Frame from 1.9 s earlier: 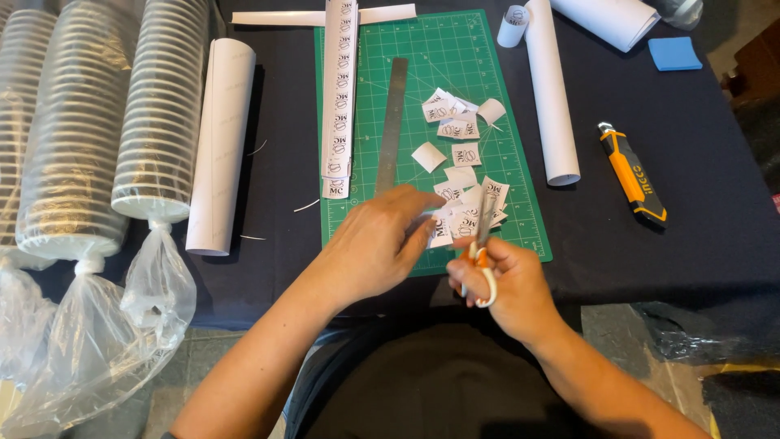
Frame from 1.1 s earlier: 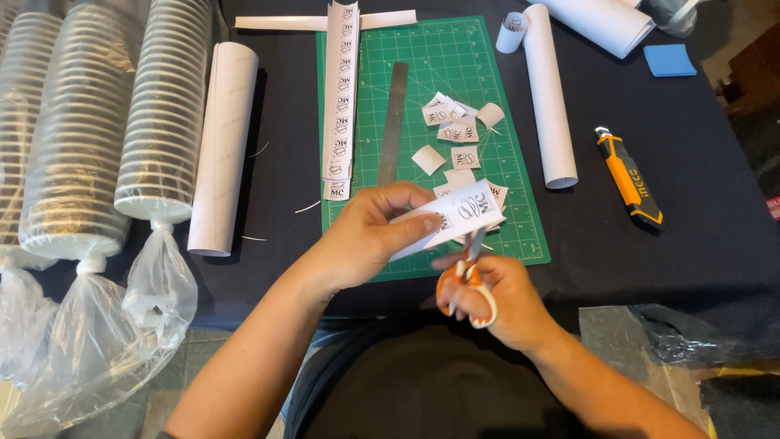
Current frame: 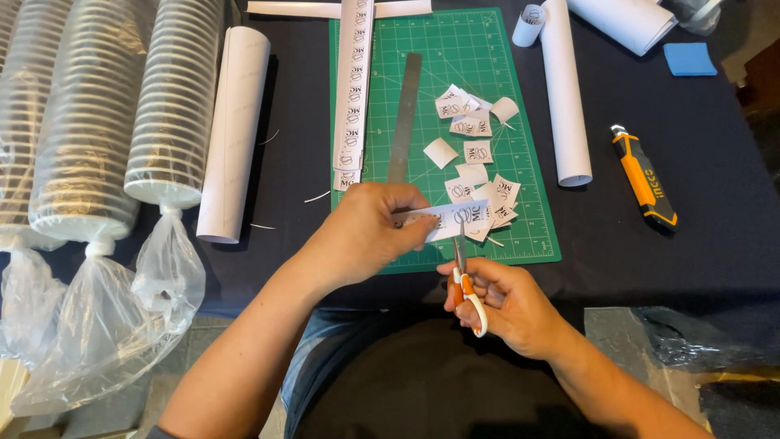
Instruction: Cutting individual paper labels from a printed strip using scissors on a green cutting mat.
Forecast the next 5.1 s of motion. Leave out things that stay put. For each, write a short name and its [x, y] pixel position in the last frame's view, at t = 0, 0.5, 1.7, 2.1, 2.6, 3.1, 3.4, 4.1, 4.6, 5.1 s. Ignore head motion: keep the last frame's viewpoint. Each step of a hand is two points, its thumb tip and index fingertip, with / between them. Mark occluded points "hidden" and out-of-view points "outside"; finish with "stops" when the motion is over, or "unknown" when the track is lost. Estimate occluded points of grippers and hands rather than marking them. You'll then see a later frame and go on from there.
orange and white scissors: [462, 271] [460, 269] [459, 270] [459, 269] [458, 269] [462, 263] [504, 224] [519, 219] [471, 263] [469, 263]
short printed label strip: [446, 221] [447, 228] [450, 234] [449, 235] [448, 234] [431, 229] [444, 246] [454, 210] [467, 221] [466, 222]
left hand: [434, 222]/[427, 235] [429, 229]/[443, 227] [432, 235]/[447, 231] [432, 237]/[448, 235] [431, 237]/[449, 235] [427, 230]/[442, 225] [438, 257]/[457, 217] [438, 222]/[445, 199] [456, 234]/[458, 209] [452, 233]/[456, 207]
right hand: [457, 310]/[440, 271] [453, 301]/[441, 268] [442, 301]/[442, 291] [445, 301]/[442, 278] [445, 299]/[442, 276] [452, 289]/[446, 264] [470, 246]/[480, 215] [499, 234]/[494, 220] [458, 290]/[454, 274] [454, 287]/[452, 275]

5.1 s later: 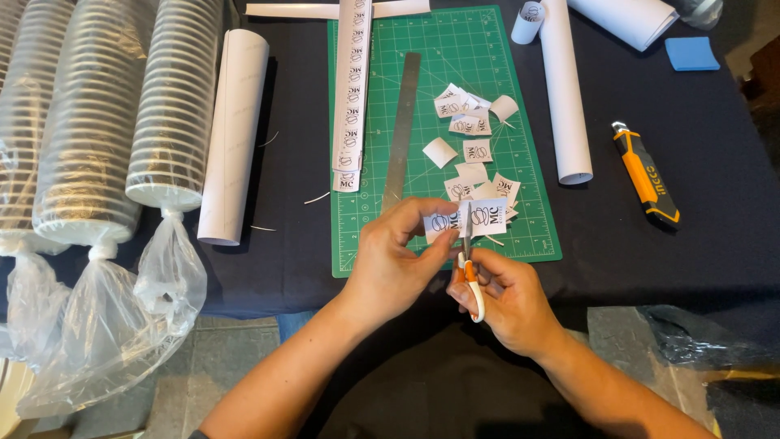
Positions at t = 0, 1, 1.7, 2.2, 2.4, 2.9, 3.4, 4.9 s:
orange and white scissors: [468, 262] [467, 261] [465, 260] [475, 248] [512, 224] [488, 242] [455, 270] [452, 272]
short printed label strip: [463, 221] [463, 220] [459, 222] [426, 219] [446, 244] [456, 247] [432, 230] [430, 233]
left hand: [450, 232]/[452, 206] [456, 236]/[455, 209] [445, 234]/[446, 208] [437, 223]/[448, 196] [446, 262]/[459, 211] [450, 231]/[450, 234] [426, 215]/[422, 224] [427, 217]/[418, 227]
right hand: [453, 286]/[451, 274] [452, 289]/[452, 262] [450, 287]/[451, 262] [457, 275]/[456, 250] [478, 248]/[492, 213] [454, 268]/[466, 232] [444, 298]/[434, 272] [439, 303]/[430, 274]

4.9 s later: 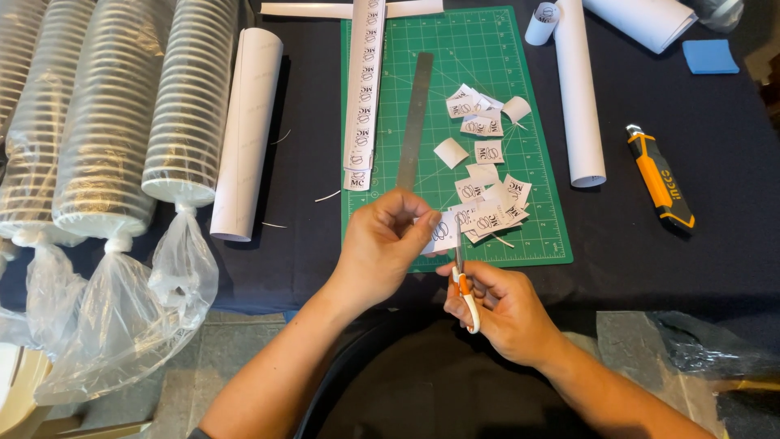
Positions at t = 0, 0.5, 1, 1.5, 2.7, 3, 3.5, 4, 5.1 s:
orange and white scissors: [461, 273] [461, 275] [459, 276] [458, 277] [488, 246] [540, 235] [606, 229] [599, 235] [596, 229]
short printed label strip: [440, 233] [442, 234] [441, 236] [439, 238] [414, 206] [463, 171] [537, 120] stops
thin white paper sliver: [505, 241] [505, 241] [505, 241] [505, 241] [505, 241] [505, 241] [506, 256] [508, 270] hidden
left hand: [437, 217]/[428, 227] [438, 219]/[429, 229] [439, 219]/[428, 231] [436, 221]/[427, 231] [402, 193]/[402, 199] [463, 154]/[460, 157] [513, 242]/[503, 238] [504, 276]/[493, 272] [321, 122]/[320, 124]
right hand: [447, 303]/[439, 274] [447, 306]/[439, 278] [444, 307]/[440, 281] [449, 306]/[441, 282] [483, 265]/[468, 259] [541, 249]/[513, 242] [604, 244]/[575, 225] [594, 253]/[569, 232] [591, 247]/[567, 228]

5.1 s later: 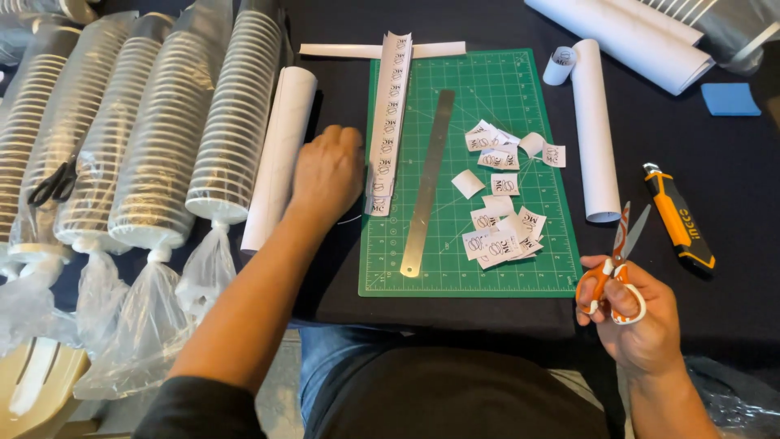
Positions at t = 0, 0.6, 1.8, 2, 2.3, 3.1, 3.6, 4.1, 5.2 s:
orange and white scissors: [613, 265] [614, 263] [530, 247] [513, 275] [478, 302] [456, 305] stops
long printed label strip: [389, 116] [389, 119] [386, 289] [364, 282] [344, 275] [317, 284] stops
left hand: [349, 151]/[349, 153] [367, 138]/[366, 149] [487, 242]/[473, 241] [461, 246]/[448, 246] [441, 241]/[424, 261] [418, 263]/[431, 247] [419, 256]/[430, 245] stops
right hand: [608, 282]/[584, 263] [607, 281]/[584, 260] [496, 249]/[512, 233] [491, 292]/[492, 273] [463, 335]/[455, 306] [439, 336]/[431, 306] [439, 330]/[436, 302] stops

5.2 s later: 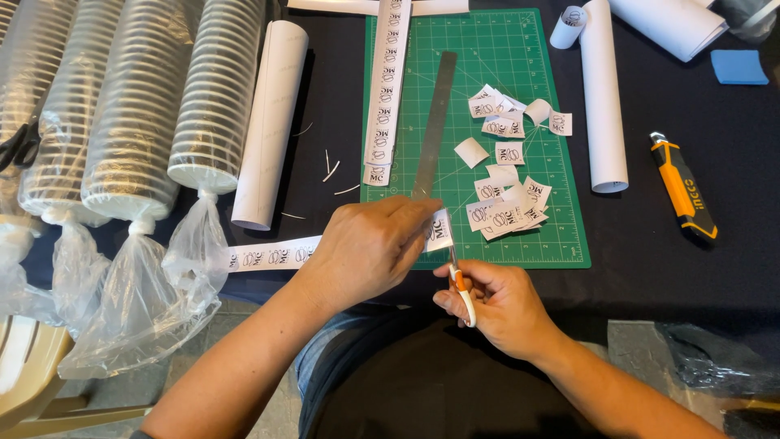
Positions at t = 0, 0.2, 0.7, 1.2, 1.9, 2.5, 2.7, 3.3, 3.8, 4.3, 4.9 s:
orange and white scissors: [456, 271] [456, 268] [454, 266] [530, 206] [514, 263] [512, 263] [510, 261] [511, 260] [526, 248] [574, 209] [506, 272]
long printed label strip: [319, 250] [320, 251] [319, 251] [369, 241] [435, 227] [439, 227] [439, 227] [440, 226] [413, 226] [462, 217] [474, 225]
left hand: [426, 222]/[437, 212] [428, 224]/[438, 213] [423, 223]/[431, 213] [440, 218]/[429, 222] [506, 213]/[497, 220] [508, 211]/[499, 223] [509, 211]/[498, 223] [509, 209]/[500, 221] [504, 207]/[497, 215] [482, 211]/[480, 212] [491, 220]/[497, 215]
right hand: [439, 298]/[440, 276] [438, 296]/[440, 277] [434, 293]/[436, 276] [490, 221]/[503, 195] [490, 287]/[490, 265] [486, 286]/[490, 262] [486, 287]/[490, 261] [485, 284]/[492, 262] [498, 266]/[501, 252] [534, 222]/[542, 198] [480, 294]/[482, 269]

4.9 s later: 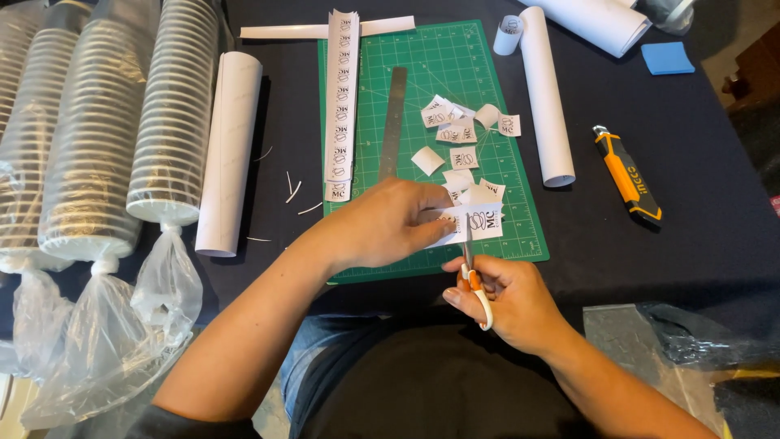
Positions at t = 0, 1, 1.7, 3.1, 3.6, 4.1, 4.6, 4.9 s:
left hand: [443, 223]/[451, 217] [443, 224]/[453, 214] [443, 220]/[453, 212] [435, 244]/[448, 225] [435, 241]/[447, 225] [437, 224]/[439, 232] [442, 219]/[439, 233] [444, 218]/[439, 235]

